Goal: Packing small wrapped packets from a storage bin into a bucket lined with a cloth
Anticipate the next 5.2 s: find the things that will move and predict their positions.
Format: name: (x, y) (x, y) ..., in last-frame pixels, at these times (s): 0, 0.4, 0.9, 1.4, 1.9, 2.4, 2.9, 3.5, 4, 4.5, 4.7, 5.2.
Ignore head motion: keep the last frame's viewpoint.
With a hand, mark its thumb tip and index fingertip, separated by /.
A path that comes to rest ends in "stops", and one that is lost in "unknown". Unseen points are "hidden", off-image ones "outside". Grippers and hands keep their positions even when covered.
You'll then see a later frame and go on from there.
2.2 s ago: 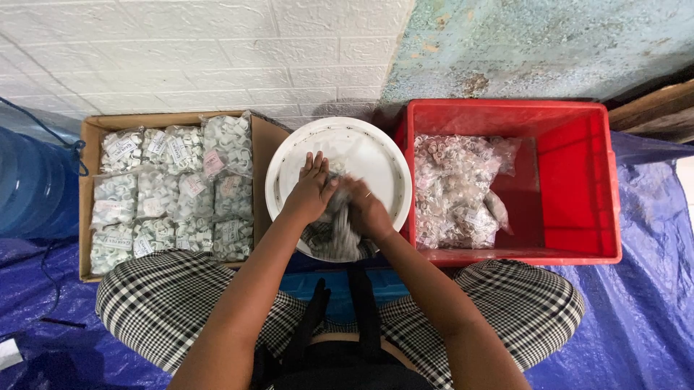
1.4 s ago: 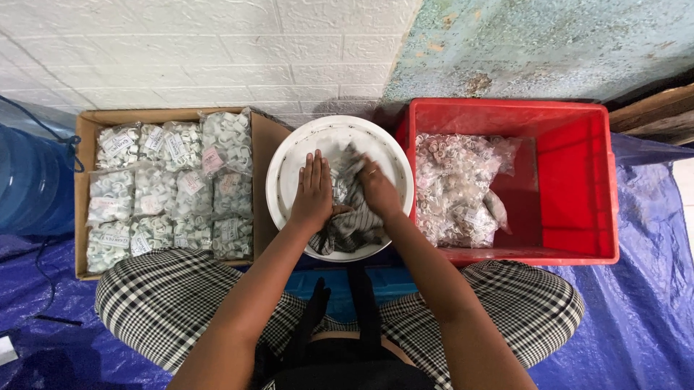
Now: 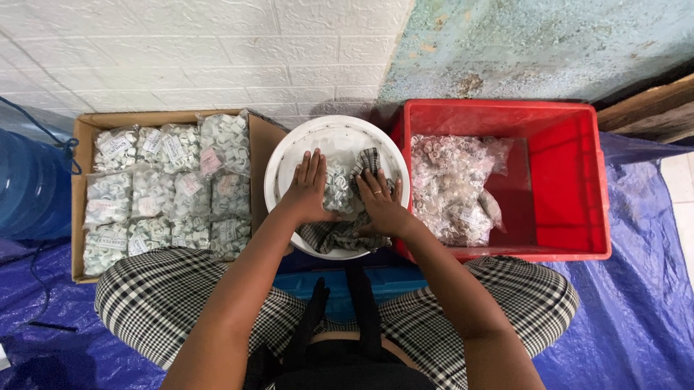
grey checkered cloth: (356, 227) (353, 232) (353, 232) (353, 232) (353, 232) (357, 218) (344, 226) (344, 225) (346, 224) (348, 220) (345, 221) (340, 219)
clear packet of small white parts: (338, 187) (335, 189) (335, 180) (340, 174) (334, 176) (334, 182) (317, 175) hidden hidden hidden hidden hidden
left hand: (342, 215)/(323, 155) (331, 213)/(327, 159) (330, 204)/(331, 149) (323, 173)/(327, 162) (331, 224)/(325, 203) (343, 192)/(316, 157) (320, 189)/(316, 169) (325, 195)/(339, 182) (315, 192)/(321, 165) (312, 195)/(321, 165) (314, 193)/(319, 165) (318, 207)/(324, 161)
right hand: (355, 235)/(361, 176) (340, 223)/(335, 155) (335, 204)/(342, 153) (341, 184)/(336, 153) (352, 217)/(336, 195) (374, 173)/(364, 162) (320, 181)/(318, 169) (323, 184)/(315, 179) (339, 179)/(340, 173) (347, 177)/(340, 160) (347, 182)/(340, 171) (332, 178)/(335, 157)

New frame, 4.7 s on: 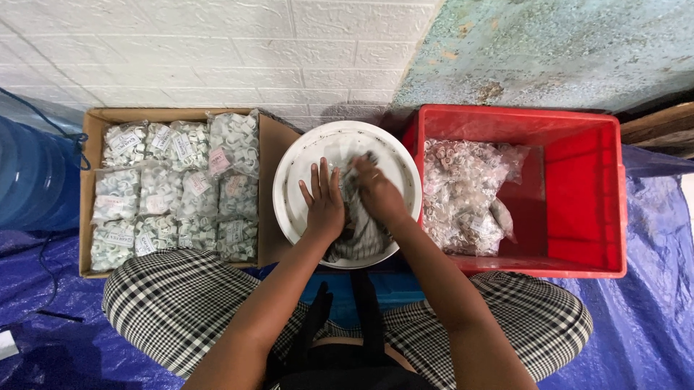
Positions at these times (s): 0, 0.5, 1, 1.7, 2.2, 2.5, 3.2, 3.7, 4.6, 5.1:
grey checkered cloth: (359, 225) (354, 223) (337, 242) (340, 240) (340, 238) (342, 229) (348, 215) (348, 221) (347, 223) (335, 246)
clear packet of small white parts: hidden hidden (326, 213) (349, 172) (344, 173) (342, 173) (336, 173) hidden hidden (331, 191)
left hand: (327, 193)/(335, 166) (331, 207)/(339, 162) (350, 169)/(343, 179) (356, 175)/(339, 164) (354, 178)/(338, 162) (351, 179)/(337, 164) (340, 182)/(319, 156) (329, 187)/(306, 165) (336, 186)/(335, 161) (346, 165)/(336, 164)
right hand: (361, 184)/(355, 173) (347, 180)/(351, 159) (326, 213)/(340, 183) (325, 214)/(338, 186) (335, 202)/(350, 167) (355, 184)/(351, 162) (345, 161)/(344, 152) (321, 181)/(323, 175) (346, 191)/(341, 169) (337, 226)/(330, 203)

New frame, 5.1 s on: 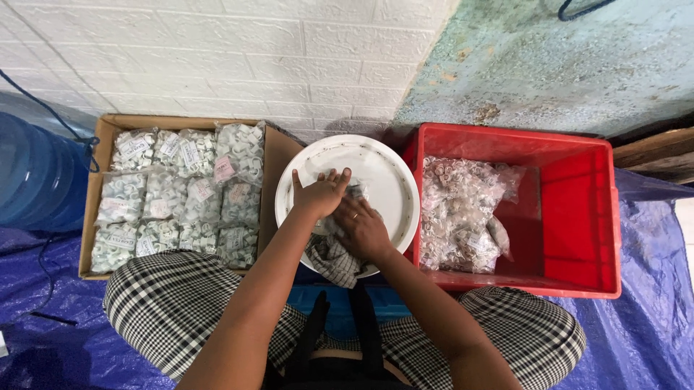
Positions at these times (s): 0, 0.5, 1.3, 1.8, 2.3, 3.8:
grey checkered cloth: (336, 255) (333, 261) (338, 245) (335, 245) (350, 230) (340, 254)
clear packet of small white parts: (334, 200) (349, 195) (338, 203) (338, 193) (339, 182) (347, 194)
left hand: (350, 175)/(339, 174) (351, 176)/(337, 172) (343, 184)/(335, 172) (339, 184)/(336, 171) (335, 187)/(323, 164) (336, 186)/(337, 175)
right hand: (338, 235)/(332, 212) (316, 258)/(319, 236) (351, 205)/(355, 180) (341, 209)/(345, 187) (353, 185)/(352, 169) (338, 239)/(330, 228)

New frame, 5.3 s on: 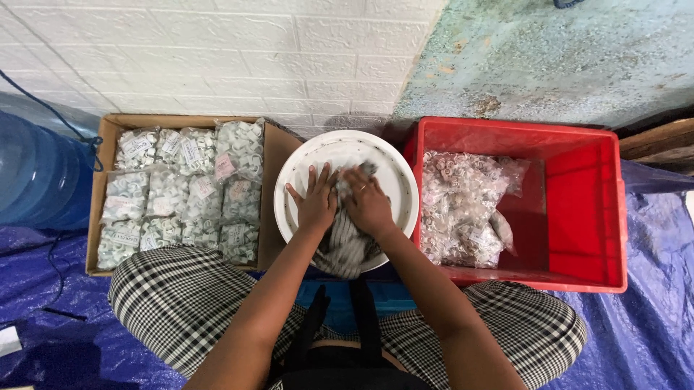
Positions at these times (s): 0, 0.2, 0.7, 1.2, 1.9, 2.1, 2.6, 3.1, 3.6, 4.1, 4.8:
grey checkered cloth: (346, 239) (346, 239) (353, 236) (356, 241) (359, 242) (361, 247) (361, 247) (361, 247) (361, 247) (367, 242) (358, 228)
clear packet of small white parts: (334, 186) (337, 181) (338, 190) (346, 195) (353, 195) (355, 197) (349, 195) (356, 192) (348, 183) (362, 188) (340, 184)
left hand: (332, 189)/(335, 170) (332, 191)/(332, 166) (348, 194)/(320, 170) (342, 189)/(338, 167) (359, 205)/(345, 163) (347, 224)/(353, 166) (336, 205)/(345, 167) (338, 191)/(350, 169) (343, 206)/(345, 196) (364, 196)/(354, 166) (332, 193)/(332, 173)
right hand: (343, 194)/(344, 173) (336, 195)/(331, 177) (341, 188)/(332, 180) (362, 198)/(359, 172) (387, 226)/(381, 178) (357, 217)/(373, 156) (356, 216)/(351, 161) (359, 208)/(356, 163) (360, 206)/(347, 179) (388, 205)/(382, 195) (357, 180)/(352, 171)

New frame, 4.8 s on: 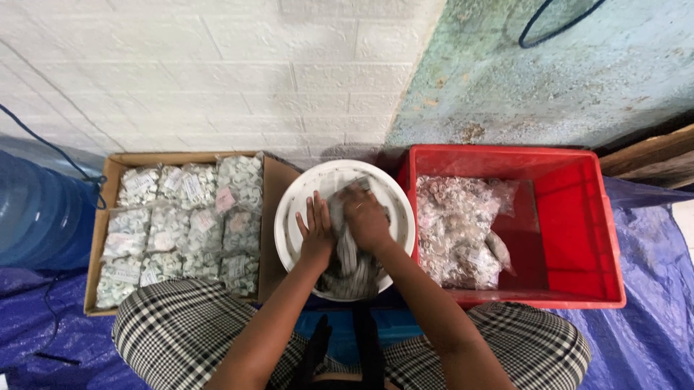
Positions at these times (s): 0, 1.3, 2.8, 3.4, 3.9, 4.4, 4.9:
grey checkered cloth: (350, 255) (347, 257) (329, 267) (333, 262) (334, 262) (342, 255) (342, 266)
left hand: (325, 221)/(324, 202) (317, 236)/(326, 210) (322, 221)/(335, 200) (332, 206)/(330, 198) (331, 211)/(329, 199) (338, 225)/(334, 200) (348, 235)/(333, 223)
right hand: (349, 208)/(344, 199) (339, 208)/(334, 201) (329, 241)/(333, 209) (325, 258)/(318, 255) (329, 257)/(324, 248) (361, 223)/(355, 199) (340, 235)/(334, 205)

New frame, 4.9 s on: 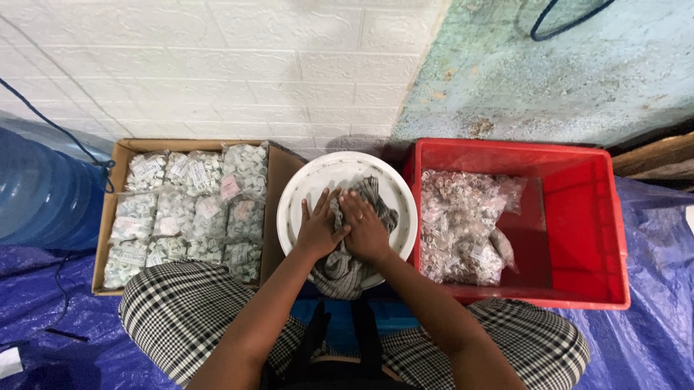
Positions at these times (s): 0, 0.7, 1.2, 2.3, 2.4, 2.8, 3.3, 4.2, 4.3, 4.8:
grey checkered cloth: (346, 258) (342, 253) (345, 256) (349, 258) (351, 251) stops
left hand: (353, 228)/(338, 215) (340, 205)/(329, 183) (339, 202)/(340, 184) (337, 205)/(336, 185) (340, 206)/(337, 186) (345, 212)/(330, 186) (322, 209)/(322, 193) (327, 211)/(328, 184) (324, 214)/(335, 185) (337, 227)/(346, 191)
right hand: (346, 227)/(340, 197) (347, 210)/(356, 190) (343, 239)/(338, 220) (358, 227)/(350, 202) (360, 214)/(362, 188) (354, 204)/(342, 189) (328, 206)/(331, 204) (353, 218)/(348, 194) (367, 204)/(364, 182) (363, 231)/(358, 200)

